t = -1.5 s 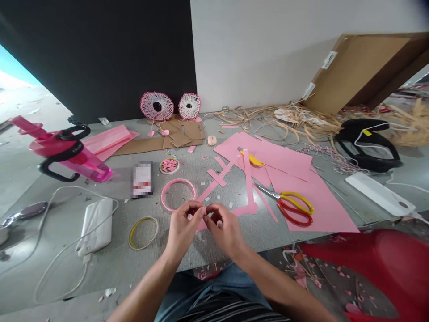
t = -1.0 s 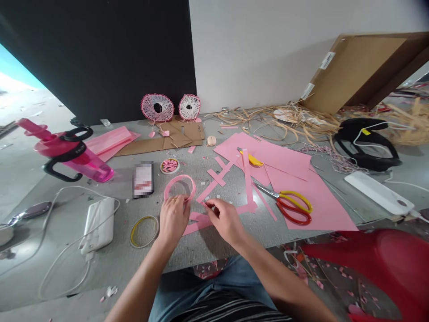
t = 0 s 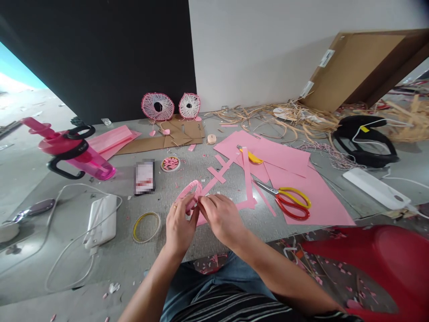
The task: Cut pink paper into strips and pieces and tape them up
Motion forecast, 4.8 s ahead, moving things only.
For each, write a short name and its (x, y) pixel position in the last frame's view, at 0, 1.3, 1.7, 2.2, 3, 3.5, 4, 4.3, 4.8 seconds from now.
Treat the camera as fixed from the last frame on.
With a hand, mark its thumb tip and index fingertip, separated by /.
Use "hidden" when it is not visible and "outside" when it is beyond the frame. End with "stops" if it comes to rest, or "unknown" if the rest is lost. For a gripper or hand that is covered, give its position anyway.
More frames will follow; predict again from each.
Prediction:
pink paper-wrapped ring: (190, 194) (187, 201) (188, 202) (175, 200) (175, 196) stops
small yellow-white tape roll: (170, 164) (170, 164) (170, 164) (170, 164) (171, 164) (179, 168) (208, 187) (211, 188) (194, 167)
pile of small folded pink paper pieces: (171, 164) (171, 164) (171, 164) (171, 164) (172, 163) (180, 166) (211, 184) (212, 188) (212, 190)
long pink paper strip: (217, 178) (217, 178) (217, 178) (217, 178) (217, 178) (217, 178) (226, 180) stops
left hand: (194, 205)/(195, 195) (185, 207)/(188, 200) (189, 209)/(191, 202) (191, 208)/(195, 198) (173, 168)/(171, 153) (182, 173)/(181, 159) (212, 195)/(212, 179) (214, 195)/(214, 176) (196, 176)/(201, 168)
right hand: (200, 202)/(200, 206) (211, 210)/(203, 210) (203, 213)/(199, 210) (205, 206)/(206, 208) (243, 216)/(240, 217) (241, 216)/(239, 218) (243, 216)/(240, 217) stops

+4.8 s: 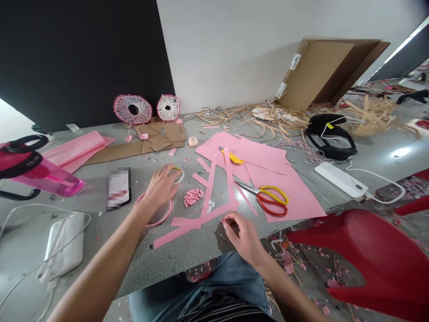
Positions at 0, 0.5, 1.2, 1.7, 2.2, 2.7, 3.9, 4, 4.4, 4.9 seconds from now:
long pink paper strip: (210, 185) (224, 184) hidden hidden hidden hidden hidden hidden hidden hidden
long pink paper strip: (192, 225) (202, 226) (212, 218) (222, 212) (225, 210) stops
short pink paper strip: (184, 222) (187, 222) (219, 203) (232, 198) (232, 198) (232, 198) hidden hidden hidden hidden
left hand: (176, 184)/(183, 175) (205, 244)/(210, 226) (203, 220)/(208, 211) (191, 199)/(194, 199) (188, 230)/(186, 233) (189, 229)/(189, 231) (191, 229)/(192, 223) (190, 229)/(191, 223) (190, 231)/(192, 222) (176, 222)/(180, 214)
right hand: (226, 222)/(224, 224) (223, 212)/(216, 211) (226, 217)/(218, 215) (206, 228)/(200, 230) (199, 221)/(198, 224) (196, 222)/(198, 227) (203, 217)/(200, 215) (199, 225)/(197, 223) (195, 230)/(193, 224) (210, 193)/(201, 189)

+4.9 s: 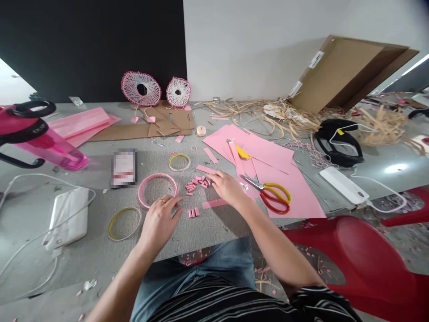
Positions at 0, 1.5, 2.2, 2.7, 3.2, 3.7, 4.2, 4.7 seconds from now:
long pink paper strip: (216, 203) (216, 203) (216, 203) (216, 203) (224, 191) stops
left hand: (180, 206)/(183, 200) (188, 217)/(190, 210) (190, 217)/(190, 208) (187, 186)/(188, 188) (187, 187)/(190, 188) (182, 196)/(180, 197) (183, 220)/(182, 219) (185, 218)/(186, 213)
right hand: (214, 183)/(205, 178) (201, 215)/(198, 213) (206, 180)/(206, 181) (209, 180)/(207, 179) (219, 206)/(217, 208) (205, 211)/(203, 210) stops

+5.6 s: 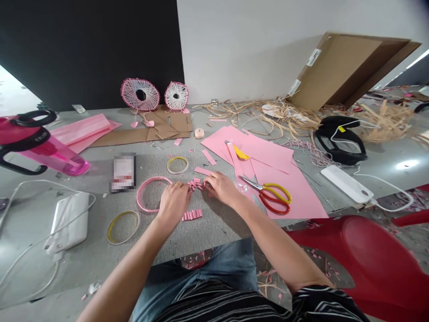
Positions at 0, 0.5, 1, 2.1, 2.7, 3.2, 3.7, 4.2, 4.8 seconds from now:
left hand: (189, 190)/(189, 193) (176, 219)/(177, 218) (176, 223)/(177, 211) (175, 206)/(178, 201) (170, 208)/(173, 205) (162, 229)/(168, 226) (161, 234)/(168, 231) (162, 234)/(167, 231) (160, 227)/(165, 223)
right hand: (206, 184)/(204, 185) (209, 212)/(207, 214) (207, 210)/(204, 210) (207, 186)/(197, 186) (207, 208)/(207, 206) (205, 216)/(205, 209) (208, 178)/(199, 175) (210, 199)/(208, 197) (204, 217)/(202, 213)

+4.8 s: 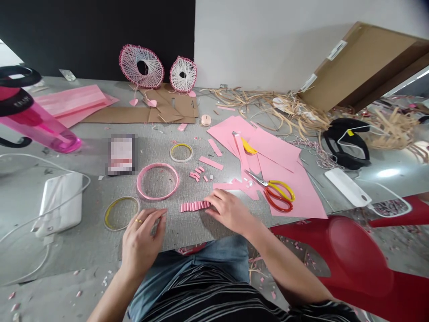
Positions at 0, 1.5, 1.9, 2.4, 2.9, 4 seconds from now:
pink paper-wrapped ring: (158, 182) (165, 203) (153, 188) (154, 185) stops
left hand: (162, 216)/(167, 211) (168, 206)/(173, 202) (160, 199)/(166, 193) (165, 200)/(167, 195) (164, 224)/(167, 220) (175, 198)/(180, 192)
right hand: (208, 209)/(205, 204) (173, 206)/(171, 202) (197, 194)/(193, 191) (220, 201)/(216, 200) (236, 196)/(230, 196) (217, 184)/(215, 181)

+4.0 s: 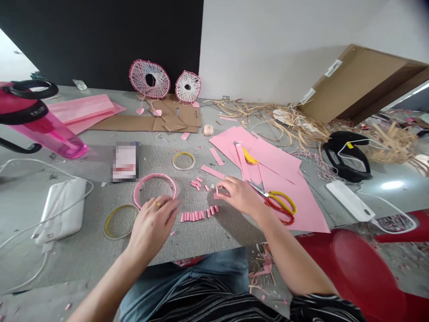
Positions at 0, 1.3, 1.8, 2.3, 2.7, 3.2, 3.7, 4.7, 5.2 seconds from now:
left hand: (176, 207)/(181, 201) (191, 191)/(191, 193) (187, 194)/(194, 188) (180, 214)/(180, 209) (174, 222)/(175, 209) (177, 220)/(177, 210) (179, 221)/(179, 211) (199, 188)/(198, 190) (167, 226)/(168, 221)
right hand: (218, 193)/(216, 190) (200, 185)/(198, 184) (231, 200)/(227, 199) (222, 204)/(218, 206) (229, 212)/(224, 205) (220, 212)/(216, 203) (218, 206)/(214, 200) (225, 214)/(225, 209) (207, 189)/(204, 189)

